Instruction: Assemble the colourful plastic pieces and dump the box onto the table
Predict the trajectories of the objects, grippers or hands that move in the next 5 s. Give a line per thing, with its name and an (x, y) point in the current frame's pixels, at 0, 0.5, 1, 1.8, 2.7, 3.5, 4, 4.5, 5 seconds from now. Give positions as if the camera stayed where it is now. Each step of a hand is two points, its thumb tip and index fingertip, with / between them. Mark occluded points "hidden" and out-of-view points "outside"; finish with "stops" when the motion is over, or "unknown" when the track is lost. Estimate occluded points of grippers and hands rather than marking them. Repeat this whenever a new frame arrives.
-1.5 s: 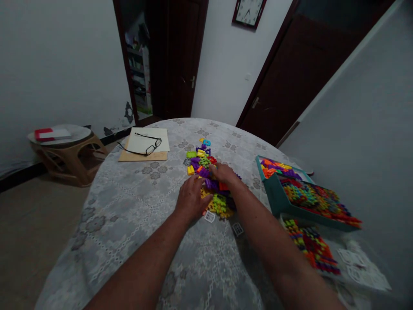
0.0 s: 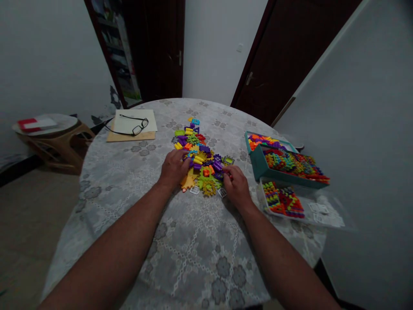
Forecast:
stack of lime green flat pieces: (207, 185) (207, 185) (208, 184) (200, 198) (195, 196) (196, 197) (196, 194) (178, 177) (173, 173)
left hand: (189, 159)/(190, 156) (204, 178)/(206, 169) (203, 174)/(204, 174) (191, 201)/(194, 200) (190, 200)/(194, 193) (190, 200)/(194, 195) (190, 199)/(195, 191) (176, 185)/(175, 180) (171, 180)/(169, 176)
right hand: (226, 174)/(220, 170) (206, 194)/(207, 182) (216, 187)/(215, 187) (210, 195)/(203, 188) (205, 199)/(196, 193) (216, 179)/(211, 178) (203, 192)/(199, 192) (201, 190)/(194, 184) (191, 188)/(191, 189)

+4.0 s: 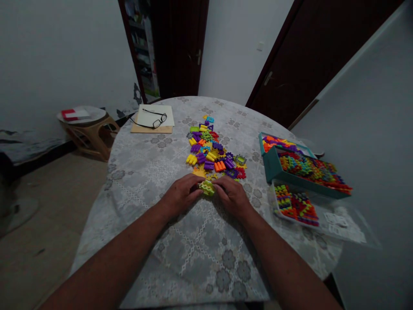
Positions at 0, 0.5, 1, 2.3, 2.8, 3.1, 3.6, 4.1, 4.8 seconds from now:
stack of lime green flat pieces: (206, 187) (192, 169) (188, 164) (209, 191) stops
purple flat piece: hidden hidden hidden (232, 173) (232, 174) (230, 174) (241, 173) (215, 184) (210, 181)
left hand: (201, 191)/(206, 184) (189, 176)/(188, 172) (185, 170)/(183, 167) (204, 194)/(208, 187) (203, 194)/(209, 186) (204, 194)/(208, 187) (203, 194)/(209, 188) (203, 193)/(209, 187) (202, 191)/(209, 179)
right hand: (214, 186)/(209, 185) (211, 184)/(205, 177) (202, 182)/(202, 182) (238, 181)/(234, 177) (236, 182)/(231, 175) (236, 182)/(231, 177) (242, 178)/(239, 176) (223, 188)/(221, 188) (220, 188)/(215, 186)

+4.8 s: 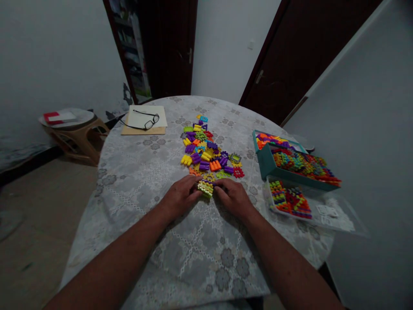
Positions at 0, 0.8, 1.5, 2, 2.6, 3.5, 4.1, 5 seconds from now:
stack of lime green flat pieces: (205, 188) (205, 188) (206, 189) (207, 189) (206, 188) (203, 186) (241, 174) (312, 172)
red flat square piece: (238, 172) (236, 173) (229, 178) (210, 180) hidden hidden hidden hidden
left hand: (198, 192)/(205, 179) (202, 192)/(202, 184) (202, 194)/(205, 185) (200, 193)/(206, 183) (200, 193)/(208, 181) (201, 190)/(205, 180) (202, 192)/(202, 183) (201, 192)/(200, 188)
right hand: (216, 188)/(211, 186) (234, 177)/(236, 174) (230, 184)/(228, 178) (216, 184)/(209, 183) (207, 196)/(205, 182) (203, 192)/(203, 182) (239, 182)/(239, 170) (317, 178)/(311, 168)

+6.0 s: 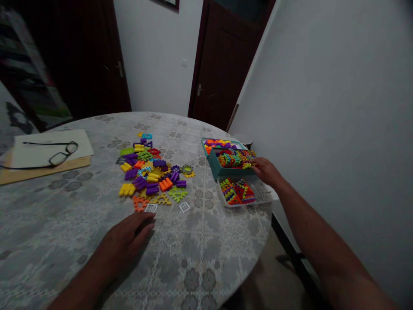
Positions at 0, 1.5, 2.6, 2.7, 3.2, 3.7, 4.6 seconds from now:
yellow ridged block: (127, 189) (127, 189) (131, 190) (129, 189) (130, 189) (130, 187) (158, 184)
purple ridged block: (181, 183) (183, 184) (187, 184) (185, 187) (152, 191) (154, 190) (162, 189)
left hand: (154, 223)/(154, 218) (161, 205)/(164, 197) (133, 193)/(138, 186) (128, 192)/(133, 185) (128, 192)/(130, 183) (131, 190)/(132, 181) (148, 195)/(146, 199)
right hand: (253, 166)/(250, 164) (181, 189)/(179, 182) (182, 187)/(183, 184) (180, 190)/(181, 187) (160, 191)/(163, 192) (156, 196)/(152, 188) (146, 188)/(154, 185)

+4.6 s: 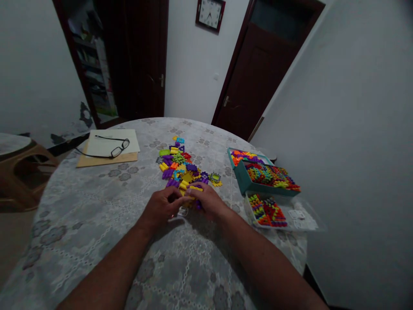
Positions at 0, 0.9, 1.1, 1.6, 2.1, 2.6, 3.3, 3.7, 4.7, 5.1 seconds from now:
yellow ridged block: (195, 188) (239, 158) (244, 154) hidden hidden hidden hidden hidden hidden hidden
purple ridged block: (197, 193) (241, 163) (247, 159) hidden hidden hidden hidden hidden hidden hidden
orange ridged block: (196, 190) (196, 190) (196, 190) (196, 190) (196, 190) (194, 194) (186, 190) (184, 191) (216, 158) (239, 145)
purple ridged block: hidden (173, 184) (173, 184) (173, 184) (174, 186) (176, 187) (177, 188) (181, 187) (213, 153) (237, 143)
left hand: (186, 197)/(181, 200) (165, 183)/(164, 187) (165, 183)/(164, 187) (167, 184)/(167, 186) (172, 189)/(174, 184) (173, 192)/(176, 184) (174, 192)/(179, 184) (176, 195)/(184, 189) (171, 187)/(173, 186) (172, 188)/(173, 189)

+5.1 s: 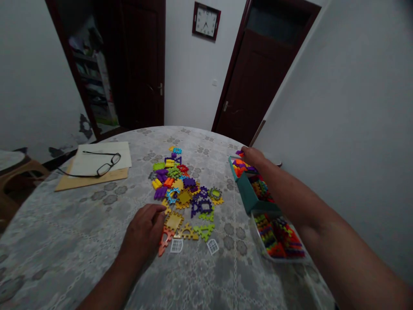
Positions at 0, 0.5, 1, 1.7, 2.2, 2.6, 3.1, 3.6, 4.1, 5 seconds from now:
yellow flat square piece: (174, 221) (174, 221) (174, 221) (174, 221) (174, 221) (174, 221) (178, 224) (187, 229) (189, 226) (190, 224)
small grey window insert: (216, 193) (216, 193) (216, 193) (213, 196) (188, 223) (161, 206) (152, 204) (161, 209) hidden hidden
left hand: (164, 212)/(166, 212) (165, 213)/(166, 215) (165, 213)/(167, 214) (165, 217)/(169, 214) (182, 229)/(184, 218) (161, 207)/(162, 199) (153, 205)/(155, 200) (164, 211)/(167, 206) (171, 218)/(174, 214) (176, 221)/(175, 217)
right hand: (242, 157)/(242, 153) (243, 166)/(242, 159) unknown

